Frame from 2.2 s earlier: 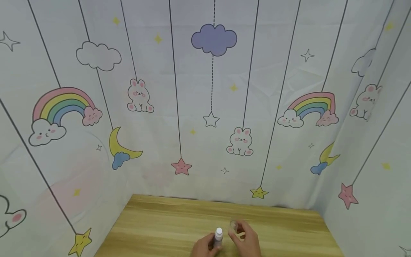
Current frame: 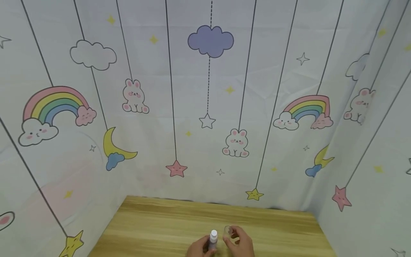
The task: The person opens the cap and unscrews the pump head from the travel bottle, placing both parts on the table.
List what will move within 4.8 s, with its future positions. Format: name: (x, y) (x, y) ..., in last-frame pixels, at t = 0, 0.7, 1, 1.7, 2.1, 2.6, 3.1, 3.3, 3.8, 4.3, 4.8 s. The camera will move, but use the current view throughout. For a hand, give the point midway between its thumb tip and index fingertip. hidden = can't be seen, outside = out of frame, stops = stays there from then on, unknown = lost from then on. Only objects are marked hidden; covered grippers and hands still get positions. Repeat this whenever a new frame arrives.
clear plastic cap: (228, 231) (228, 232) (228, 233) (228, 235) (227, 236) (225, 238) (224, 240) (224, 241) (222, 242) stops
right hand: (222, 230) (221, 232) (221, 232) (221, 234) (220, 235) (219, 237) (219, 239) (218, 240) (218, 241) stops

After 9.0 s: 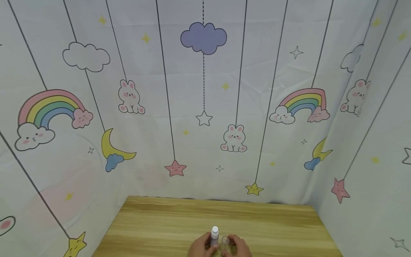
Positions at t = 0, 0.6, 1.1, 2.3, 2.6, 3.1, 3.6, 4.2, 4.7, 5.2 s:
right hand: (220, 242) (221, 242) (221, 241) (220, 239) (219, 237) (217, 232) (214, 231) (212, 229) (211, 227) (211, 225)

